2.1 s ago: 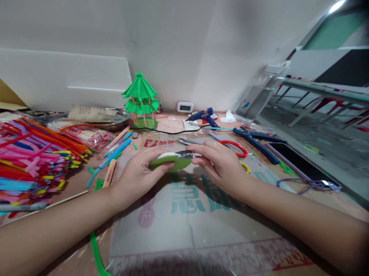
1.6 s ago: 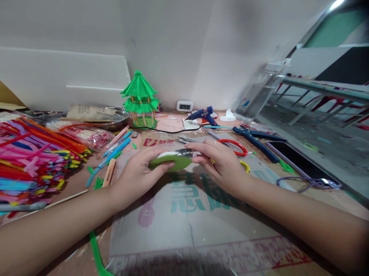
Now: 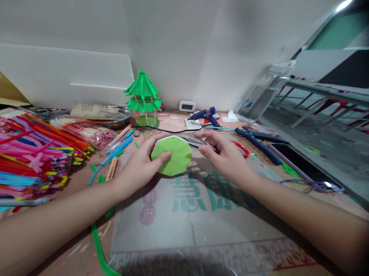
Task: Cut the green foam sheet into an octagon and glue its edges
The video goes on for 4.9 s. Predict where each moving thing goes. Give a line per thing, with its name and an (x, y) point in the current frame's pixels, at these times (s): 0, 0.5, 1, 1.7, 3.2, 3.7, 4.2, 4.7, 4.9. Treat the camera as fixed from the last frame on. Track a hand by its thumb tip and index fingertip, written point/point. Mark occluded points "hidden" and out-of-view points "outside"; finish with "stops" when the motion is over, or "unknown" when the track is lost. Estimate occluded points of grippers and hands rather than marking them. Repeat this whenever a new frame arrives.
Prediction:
green foam octagon: (171, 156) (177, 156) (181, 152) (176, 153) (167, 171) (158, 165) (181, 157) (183, 157) (182, 164)
small metal cutting blade: (194, 138) (196, 148) (199, 143) (193, 139) hidden hidden hidden hidden hidden
left hand: (172, 153)/(171, 139) (172, 156)/(171, 134) (170, 156)/(175, 135) (165, 147)/(167, 136) (169, 177)/(173, 148) (163, 143)/(160, 147) (166, 137)/(164, 144) (175, 150)/(169, 156) (178, 162)/(177, 152)
right hand: (196, 148)/(194, 141) (190, 156)/(195, 161) (194, 153)/(196, 158) (197, 146)/(193, 145) (216, 128)/(215, 123) (194, 154)/(191, 153) (196, 150)/(199, 160) stops

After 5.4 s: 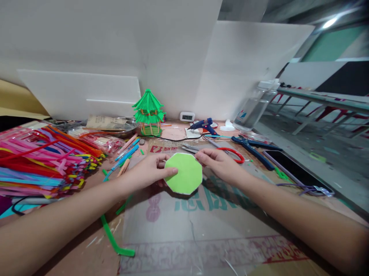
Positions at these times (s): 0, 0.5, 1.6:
green foam octagon: (183, 173) (174, 156) (169, 178)
left hand: (180, 170)/(178, 166) (175, 160)/(169, 144) (165, 200)/(182, 175)
right hand: (195, 153)/(195, 162) (197, 157)/(193, 149) (206, 135)/(208, 132)

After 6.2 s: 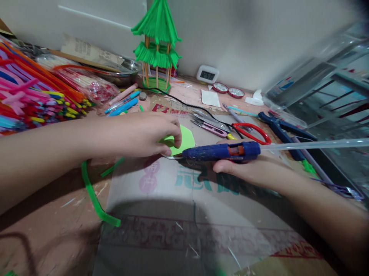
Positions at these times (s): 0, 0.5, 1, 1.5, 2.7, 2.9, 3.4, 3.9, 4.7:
left hand: (170, 150)/(176, 148) (172, 154)/(175, 148) (171, 152)/(176, 148) (168, 154)/(175, 148) (171, 155)/(175, 147) (170, 150)/(170, 152) (168, 152)/(166, 153) (166, 148)/(168, 151) (165, 149)/(167, 150)
right hand: (206, 167)/(205, 161) (205, 168)/(200, 158) (206, 167)/(200, 152) (201, 169)/(196, 158) (205, 167)/(200, 159) stops

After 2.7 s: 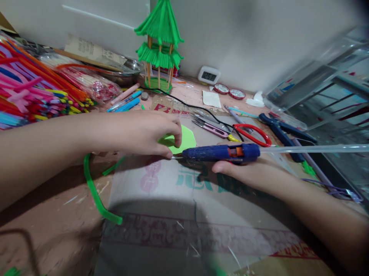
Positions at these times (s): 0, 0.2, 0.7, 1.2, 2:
left hand: (172, 154)/(176, 147) (172, 150)/(171, 152) (169, 151)/(168, 153) (167, 148)/(169, 151) (167, 149)/(169, 150)

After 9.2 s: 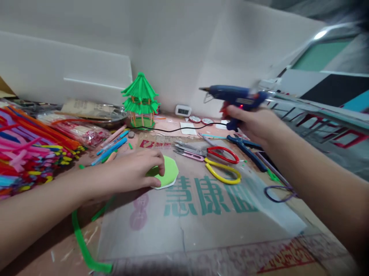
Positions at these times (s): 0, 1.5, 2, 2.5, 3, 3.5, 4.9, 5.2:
blue hot glue gun: (234, 96) (191, 120) stops
left hand: (160, 181)/(160, 176) (156, 177)/(160, 178) (158, 178)/(167, 184) (161, 179)/(168, 185) (161, 180)/(167, 185) (159, 178)/(169, 187) (164, 164)/(161, 169) unknown
right hand: (223, 109)/(223, 108) (206, 128)/(208, 130) (203, 141)/(200, 139) (201, 134)/(198, 133) (206, 139)/(202, 133) (204, 144)/(197, 131) (204, 142)/(204, 151) (212, 133)/(218, 138)

